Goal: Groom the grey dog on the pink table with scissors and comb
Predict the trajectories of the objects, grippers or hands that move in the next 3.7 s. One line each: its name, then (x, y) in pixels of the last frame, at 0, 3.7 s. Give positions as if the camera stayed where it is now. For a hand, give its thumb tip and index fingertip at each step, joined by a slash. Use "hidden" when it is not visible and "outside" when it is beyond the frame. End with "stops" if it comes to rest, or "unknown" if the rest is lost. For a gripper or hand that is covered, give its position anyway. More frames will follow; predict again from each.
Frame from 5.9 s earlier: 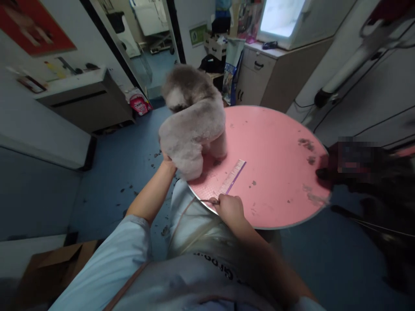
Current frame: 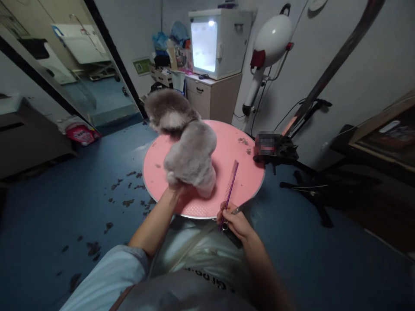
metal grooming scissors: (231, 215) (197, 210)
left hand: (175, 165)/(184, 159) (171, 192)/(188, 189)
right hand: (217, 210)/(217, 209) (185, 223)/(189, 217)

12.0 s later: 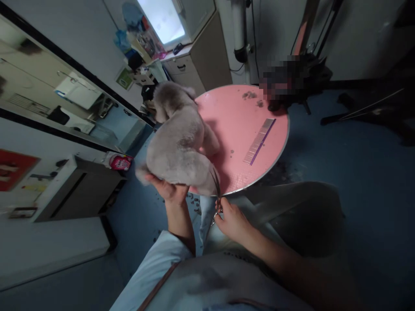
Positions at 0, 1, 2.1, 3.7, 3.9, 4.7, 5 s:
metal grooming scissors: hidden (216, 195) (200, 188) (211, 197) (210, 197) (204, 196) (206, 196)
left hand: (146, 172)/(169, 154) (173, 167)/(175, 156) (175, 175)/(183, 168) (174, 176)/(180, 165) (175, 175)/(181, 165) (179, 177)/(187, 168) (180, 176)/(187, 168)

